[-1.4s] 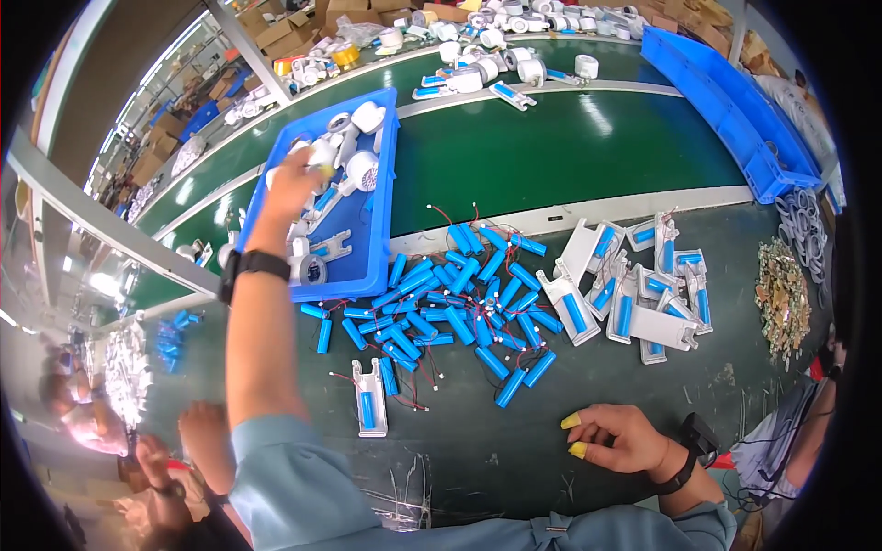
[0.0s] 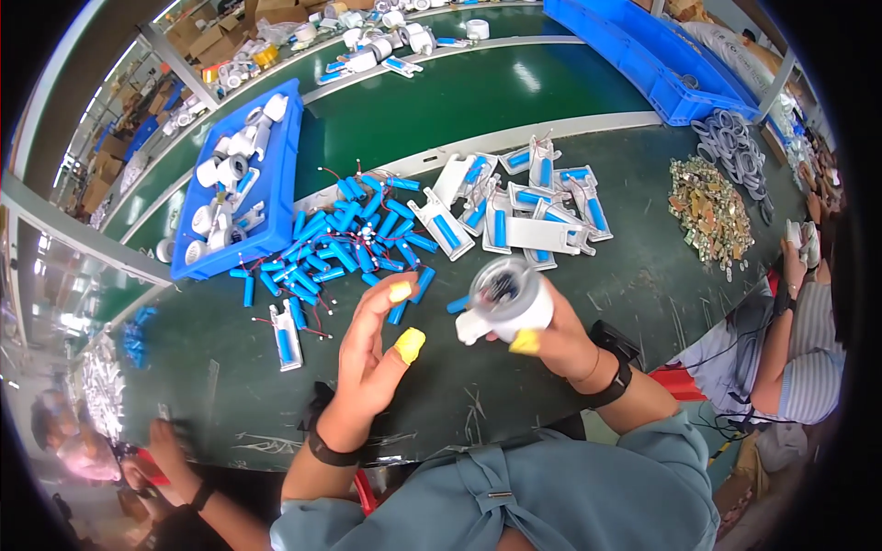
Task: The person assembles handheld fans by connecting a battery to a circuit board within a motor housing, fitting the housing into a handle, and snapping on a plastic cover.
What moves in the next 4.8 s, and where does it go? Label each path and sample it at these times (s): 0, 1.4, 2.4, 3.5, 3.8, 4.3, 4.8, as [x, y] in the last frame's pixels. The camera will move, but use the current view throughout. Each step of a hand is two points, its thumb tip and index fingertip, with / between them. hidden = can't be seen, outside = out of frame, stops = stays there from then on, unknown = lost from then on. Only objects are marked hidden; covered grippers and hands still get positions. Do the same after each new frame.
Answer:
white fan motor housing with wired circuit board: [507, 298] [498, 302] [486, 323] stops
left hand: [419, 349]/[406, 289] [423, 342]/[425, 317] [410, 355]/[415, 326] [414, 355]/[420, 331] [412, 355]/[419, 332] [412, 353]/[413, 326] [416, 353]/[421, 330]
right hand: [511, 342]/[491, 279] [516, 342]/[490, 270] [498, 354]/[472, 291] unknown

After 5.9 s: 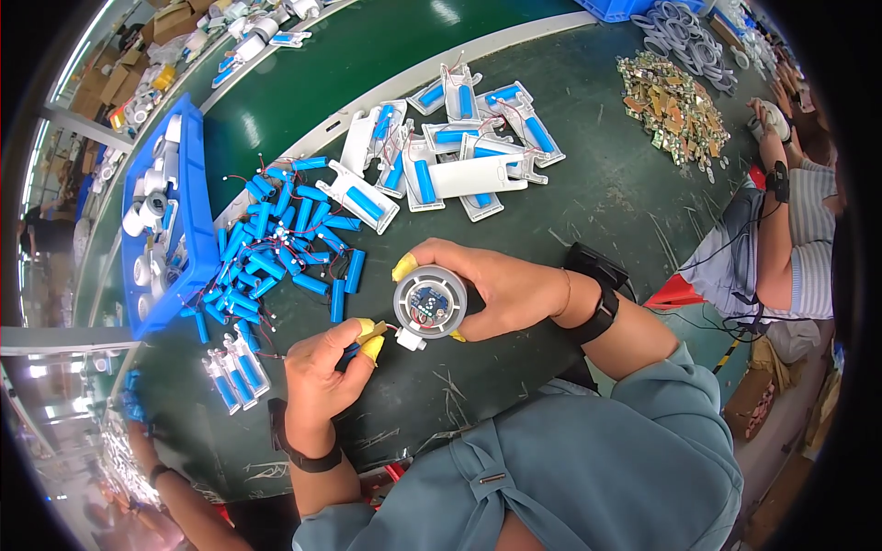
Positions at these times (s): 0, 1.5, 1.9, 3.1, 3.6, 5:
white fan motor housing with wired circuit board: [429, 302] [447, 288] [226, 417] hidden hidden [161, 436]
left hand: [369, 344]/[364, 325] [363, 355]/[356, 326] [196, 389]/[195, 369] [145, 402]/[127, 383] [163, 259]/[154, 250] [284, 404]/[270, 388]

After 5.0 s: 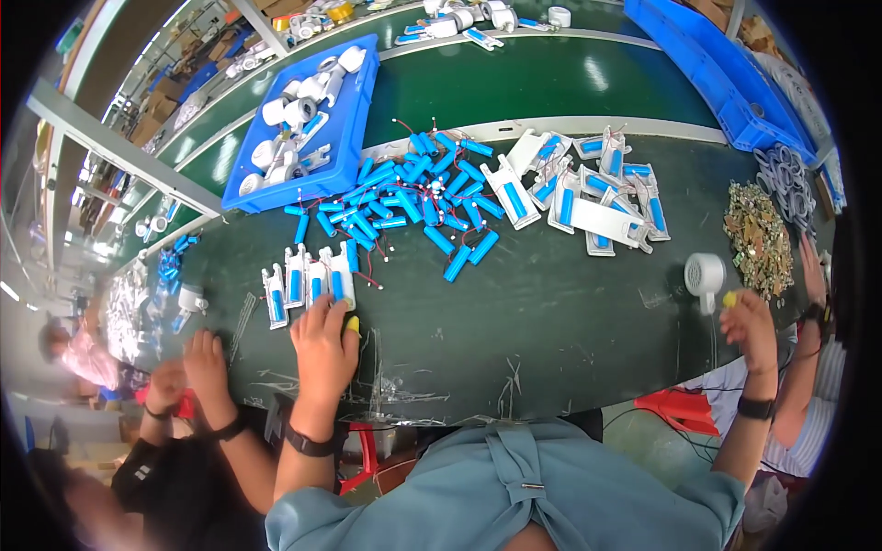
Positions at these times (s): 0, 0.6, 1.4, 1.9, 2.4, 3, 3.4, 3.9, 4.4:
white fan motor housing with wired circuit board: [704, 274] [529, 308] [507, 309] [504, 307] [503, 307] [503, 307] [498, 311] [503, 306] [503, 306]
white handle shell with blue battery: [338, 280] [386, 340] [406, 339] [439, 395] [440, 394] [439, 394] [431, 398] [456, 399] [450, 384]
left hand: [344, 329]/[342, 308] [362, 330]/[354, 314] [393, 324]/[389, 312] [445, 379]/[454, 365] [450, 382]/[459, 368] [450, 381]/[456, 369] [447, 380]/[455, 374] [451, 381]/[460, 365] [451, 374]/[457, 353]
right hand: [732, 297]/[728, 297] [548, 358]/[534, 360] [503, 375]/[490, 374] [486, 372]/[471, 371] [487, 372]/[473, 372] [486, 374]/[473, 372] [480, 379]/[474, 375] [479, 372]/[481, 369] [470, 378]/[482, 374]

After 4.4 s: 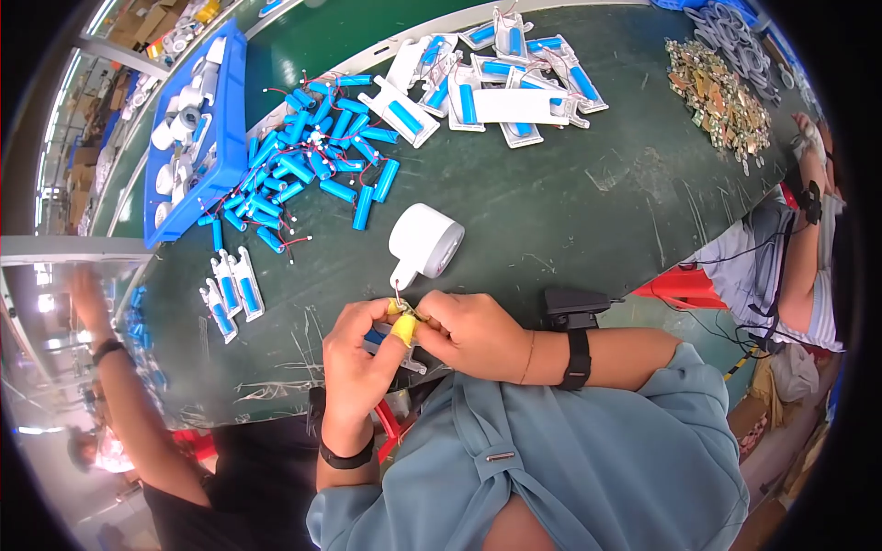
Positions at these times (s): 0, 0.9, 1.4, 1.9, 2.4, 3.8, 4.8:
white fan motor housing with wired circuit board: [426, 241] [428, 237] [347, 330] [150, 300] [158, 309] stops
white handle shell with blue battery: [390, 347] [396, 341] [308, 393] [165, 328] [176, 318] stops
white fan motor housing with wired circuit board: hidden [624, 103] [624, 103] [616, 104] [608, 135] [500, 238] [498, 238]
white handle shell with blue battery: hidden hidden [202, 369] [202, 369] [218, 361] [419, 294] [432, 321]
left hand: [398, 332]/[395, 308] [395, 320]/[392, 301] [313, 364]/[315, 350] [150, 309]/[152, 304] [216, 369]/[210, 355] [424, 342]/[427, 325] [434, 332]/[441, 316]
right hand: [420, 329]/[431, 321] [412, 329]/[425, 317] [584, 108]/[575, 82] [592, 129]/[583, 121] [609, 192]/[594, 186] [478, 320]/[466, 321] [477, 322]/[466, 324]

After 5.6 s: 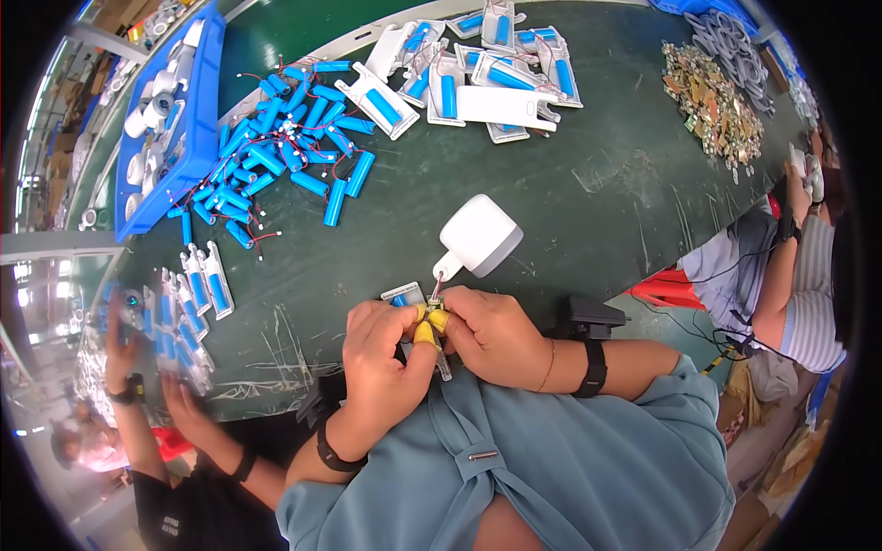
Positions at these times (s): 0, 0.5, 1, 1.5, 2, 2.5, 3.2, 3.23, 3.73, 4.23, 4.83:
white fan motor housing with wired circuit board: [481, 234] [484, 231] [478, 232] [468, 228] [464, 232] [473, 245] [125, 280] [128, 281] [132, 268] [132, 268] hidden
white handle shell with blue battery: [412, 317] [413, 304] [417, 301] [415, 298] [413, 310] [393, 342] [130, 304] [135, 305] [138, 301] [142, 296] hidden
long white plastic handle cover: [502, 106] [502, 106] [502, 106] [502, 106] [502, 106] [502, 106] [502, 106] [502, 106] [497, 101] [511, 120] [501, 134]
white handle shell with blue battery: [216, 282] [216, 282] [216, 282] [216, 282] [216, 282] [216, 282] [216, 282] [216, 282] [216, 282] [231, 269] [236, 282]
left hand: [421, 336]/[420, 318] [411, 325]/[412, 307] [419, 326]/[414, 299] [402, 319]/[399, 296] [395, 320]/[394, 295] [402, 319]/[407, 303] [113, 296]/[117, 293] [117, 297]/[121, 294] [152, 309]/[149, 299] [252, 304]/[239, 286] [145, 192]/[133, 168]
right hand: [448, 317]/[442, 311] [442, 320]/[443, 312] [429, 328]/[445, 317] [415, 327]/[434, 313] [447, 328]/[453, 316] [493, 322]/[476, 317] [499, 304]/[484, 300] [498, 304]/[482, 299] [523, 131]/[521, 92] [532, 138]/[528, 101] [452, 228]/[432, 204]

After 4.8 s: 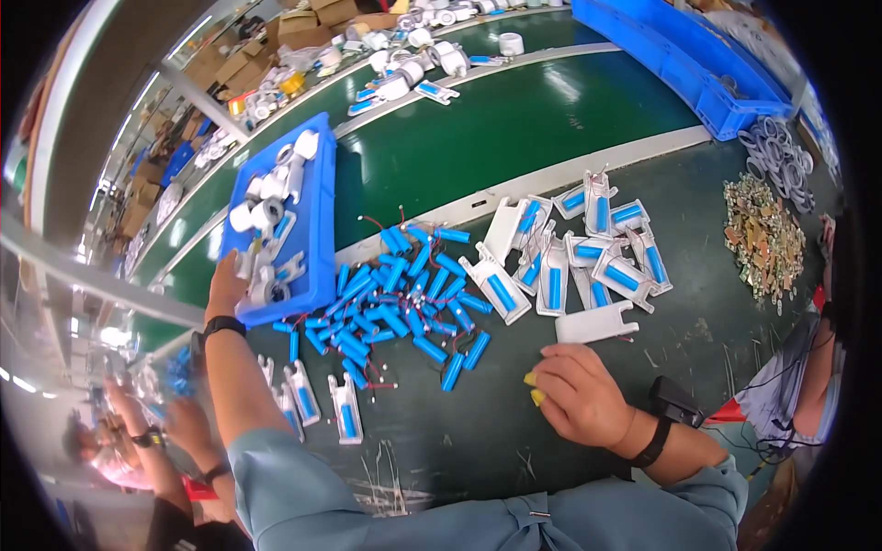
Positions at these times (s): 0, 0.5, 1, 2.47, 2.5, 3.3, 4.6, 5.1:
white fan motor housing with wired circuit board: hidden [189, 232] [326, 403] [431, 475] [429, 476] [411, 483] [517, 431] [521, 430]
white handle shell with blue battery: hidden hidden [414, 399] [484, 461] [482, 460] [471, 451] [437, 441] [439, 456]
left hand: [245, 279]/[235, 250] [198, 246]/[176, 221] [334, 439]/[290, 365] [441, 466]/[456, 448] [443, 468]/[457, 448] [427, 456]/[431, 437] [447, 465]/[462, 438] [456, 480]/[460, 461]
right hand: [546, 397]/[536, 380] [544, 400]/[536, 384] [503, 426]/[489, 377] [484, 465]/[471, 446] [482, 464]/[471, 448] [482, 473]/[479, 441] [524, 458]/[523, 400] [519, 459]/[518, 404]

